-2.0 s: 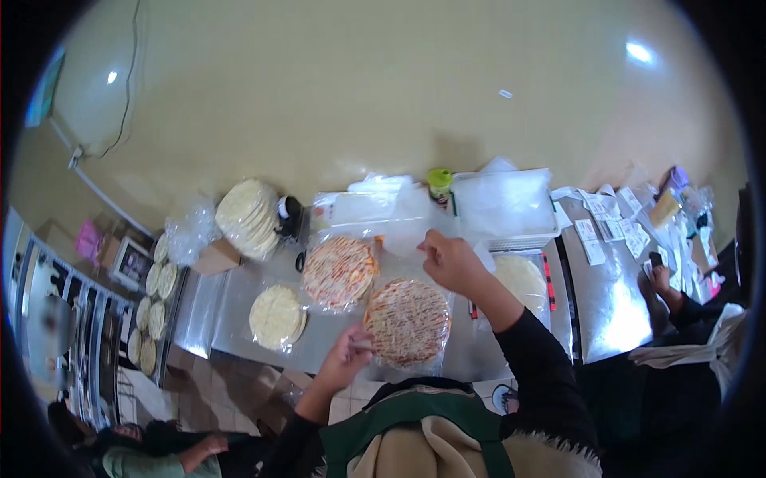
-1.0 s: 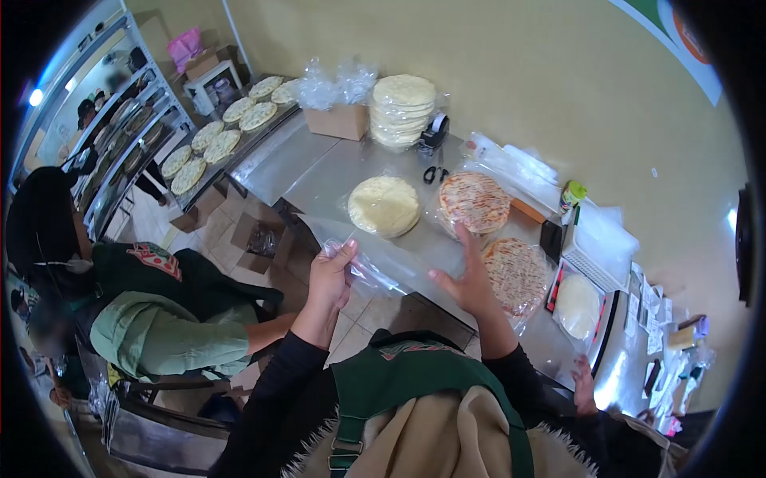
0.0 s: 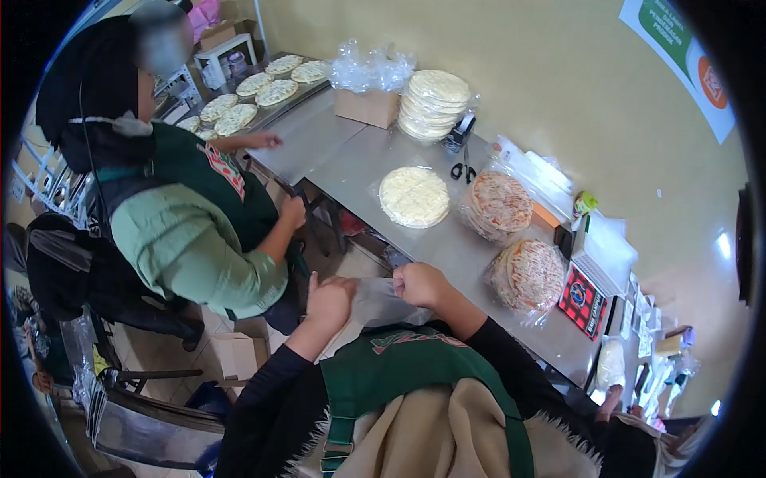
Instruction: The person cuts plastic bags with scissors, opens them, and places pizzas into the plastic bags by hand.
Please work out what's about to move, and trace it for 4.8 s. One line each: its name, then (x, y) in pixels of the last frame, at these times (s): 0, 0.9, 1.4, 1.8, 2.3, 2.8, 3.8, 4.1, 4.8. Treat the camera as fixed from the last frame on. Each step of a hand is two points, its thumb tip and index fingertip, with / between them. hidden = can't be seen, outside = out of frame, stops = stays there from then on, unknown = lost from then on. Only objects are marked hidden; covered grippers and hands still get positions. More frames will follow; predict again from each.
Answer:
clear plastic bag: (378, 306) (354, 257) (340, 266) (317, 262) (339, 196) (406, 174) (425, 222) (426, 231) (531, 264)
wrapped white cheese pizza: (414, 195) (414, 195) (413, 191) (415, 180) (453, 217) (449, 272) (440, 237) (434, 241) (533, 264)
left hand: (356, 296)/(356, 289) (325, 289)/(333, 264) (315, 302)/(315, 276) (297, 304)/(300, 273) (311, 253)/(315, 217) (400, 190)/(413, 163) (406, 254)/(401, 249) (416, 268)/(412, 266) (519, 332)/(527, 327)
right hand: (404, 291)/(402, 288) (430, 212)/(439, 213) (430, 195)/(431, 193) (441, 181)/(431, 172) (482, 214)/(464, 203) (498, 268)/(480, 253) (479, 237)/(459, 218) (469, 243)/(455, 225) (548, 293)/(540, 276)

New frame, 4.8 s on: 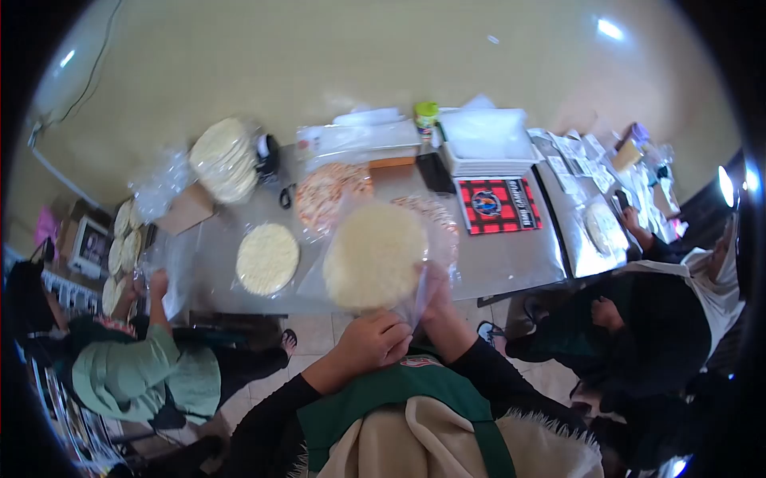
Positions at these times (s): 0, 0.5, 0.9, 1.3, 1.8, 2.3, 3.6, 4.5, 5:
clear plastic bag: (373, 258) (514, 204) (514, 204) (514, 204) (514, 204) (514, 204) hidden hidden hidden
wrapped white cheese pizza: (376, 256) (511, 202) (511, 202) (511, 202) (511, 202) (511, 202) hidden hidden hidden
clear plastic bag: hidden hidden hidden (485, 137) (396, 196) (294, 303) (228, 352) (224, 375) (279, 390)
left hand: (407, 338)/(409, 330) (481, 255)/(484, 250) (468, 241)/(470, 236) (439, 257)/(442, 251) (356, 247)/(286, 216) (253, 317)/(259, 316) (184, 359)/(187, 361) (202, 403)/(205, 407) (268, 419)/(267, 404)
right hand: (420, 265)/(402, 252) (518, 244)/(514, 245) (522, 158)/(520, 152) (476, 153)/(479, 156) (404, 191)/(407, 200) (318, 226)/(294, 256) (231, 334)/(234, 331) (245, 342)/(245, 345) (277, 360)/(276, 359)

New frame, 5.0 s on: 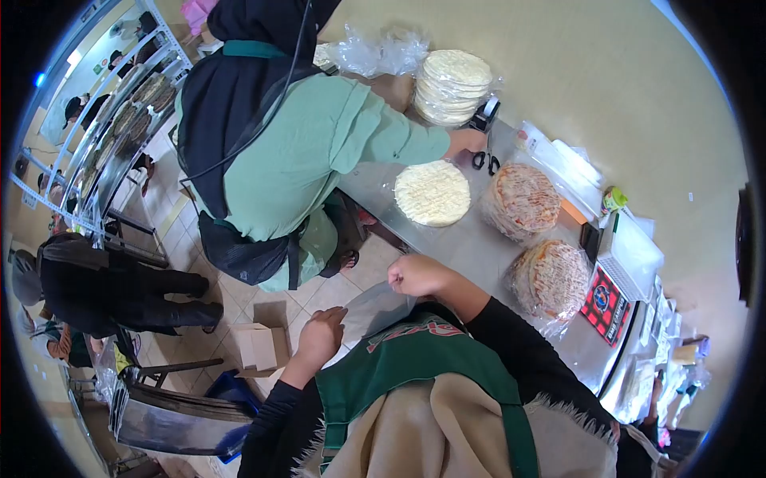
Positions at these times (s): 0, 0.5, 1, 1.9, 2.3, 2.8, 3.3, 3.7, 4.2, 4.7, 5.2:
clear plastic bag: (373, 311) (360, 292) (352, 287) (333, 283) (391, 219) (594, 199) (606, 249) (611, 258) (609, 291) (599, 297) (621, 328)
wrapped white cheese pizza: (432, 192) (432, 192) (433, 189) (483, 182) (524, 224) (563, 273) (590, 313) (597, 302) (602, 304) (590, 295) (619, 320)
left hand: (335, 327)/(346, 314) (331, 333)/(339, 306) (340, 332)/(335, 307) (320, 333)/(319, 291) (358, 276)/(382, 224) (557, 227)/(581, 207) (576, 264)/(600, 248) (575, 291)/(597, 282) (577, 328)/(575, 326) (579, 346)/(575, 343) (586, 366)/(584, 362)
right hand: (399, 285)/(396, 283) (455, 225)/(455, 224) (454, 194)/(451, 194) (539, 196)/(514, 171) unknown

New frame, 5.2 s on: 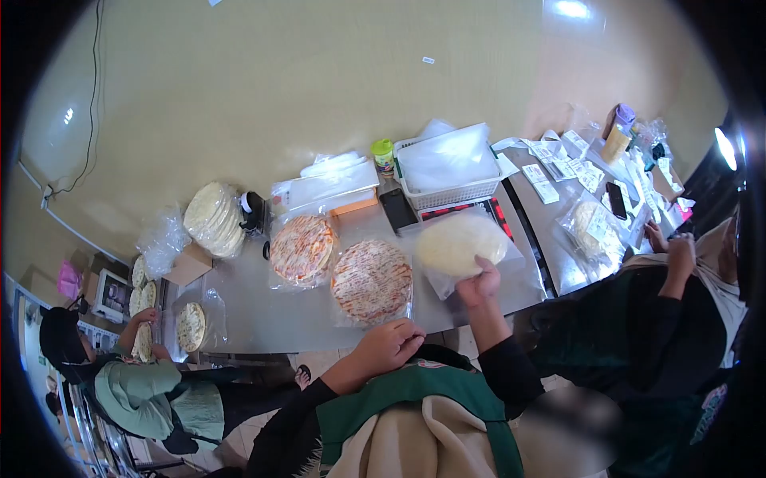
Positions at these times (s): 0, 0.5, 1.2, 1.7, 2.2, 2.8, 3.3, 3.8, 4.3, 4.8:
clear plastic bag: (464, 251) (464, 232) (464, 232) (464, 232) hidden hidden hidden hidden hidden hidden
clear plastic bag: hidden hidden (448, 158) (345, 261) (314, 342) (281, 343) (282, 315) (284, 323) (287, 407) (266, 412)
clear plastic bag: hidden hidden hidden hidden hidden (387, 171) (437, 165) stops
left hand: (421, 341)/(420, 337) (413, 313)/(416, 308) (375, 331)/(376, 327) (315, 313)/(276, 291) (276, 345)/(281, 339) (249, 354)/(256, 351) (247, 334)/(255, 330) (238, 379)/(219, 371) (258, 416)/(259, 410) (254, 442)/(254, 427)
right hand: (478, 257)/(468, 242) (453, 244)/(447, 249) (434, 170)/(436, 171) (350, 262)/(356, 265) (302, 292)/(305, 297) (425, 160)/(425, 157) (359, 233)/(352, 218) (282, 323)/(289, 315) (276, 413)/(281, 395) (277, 387)/(274, 385)

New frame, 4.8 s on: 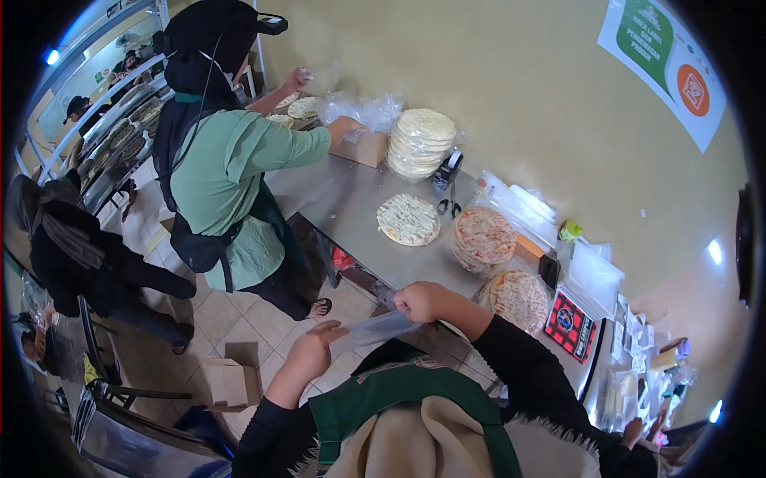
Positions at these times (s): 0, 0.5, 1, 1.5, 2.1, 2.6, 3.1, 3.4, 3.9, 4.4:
clear plastic bag: (373, 329) (335, 295) (336, 260) (336, 256) (341, 260) (376, 264) (493, 229) (525, 238) (544, 258) (555, 270)
left hand: (324, 344)/(345, 331) (304, 317)/(313, 290) (309, 285)/(316, 261) (309, 291)/(316, 268) (308, 302)/(318, 272) (331, 303)/(342, 259) (465, 234)/(486, 204) (506, 242)/(527, 219) (525, 255)/(544, 237) (535, 295)/(554, 288)
right hand: (409, 317)/(406, 313) (443, 157)/(439, 156) (442, 127)/(443, 135) (441, 118)/(447, 120) unknown

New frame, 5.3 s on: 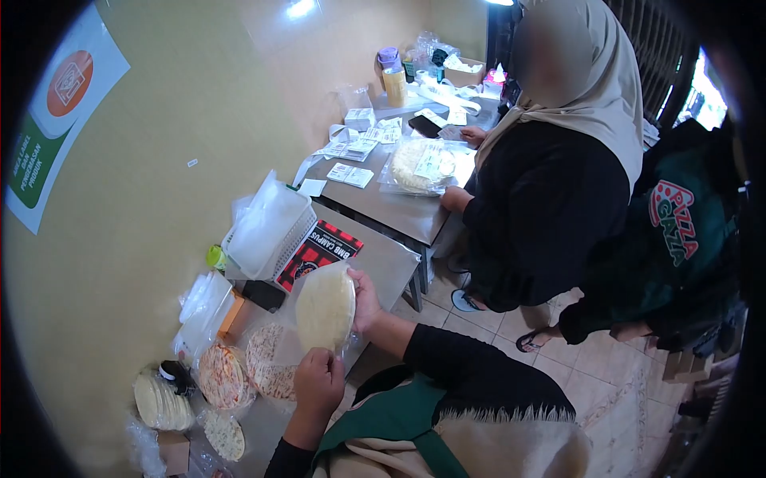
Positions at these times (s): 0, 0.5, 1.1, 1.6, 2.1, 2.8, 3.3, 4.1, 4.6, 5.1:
clear plastic bag: (326, 311) (331, 275) (322, 279) (322, 279) (322, 279) hidden hidden hidden hidden hidden
wrapped white cheese pizza: (326, 308) (328, 273) (317, 272) (317, 272) (317, 272) hidden hidden hidden hidden hidden
clear plastic bag: hidden hidden (252, 230) (233, 437) outside outside outside outside outside outside
left hand: (337, 361)/(332, 364) (323, 359)/(322, 351) (321, 426)/(319, 420) (292, 461)/(259, 473) outside outside outside outside outside outside
right hand: (350, 271)/(320, 276) (351, 274)/(342, 272) (272, 266)/(258, 255) (277, 439)/(278, 439) (288, 473)/(297, 467) outside outside outside/(188, 477) (154, 396)/(157, 392) (142, 400)/(140, 388)

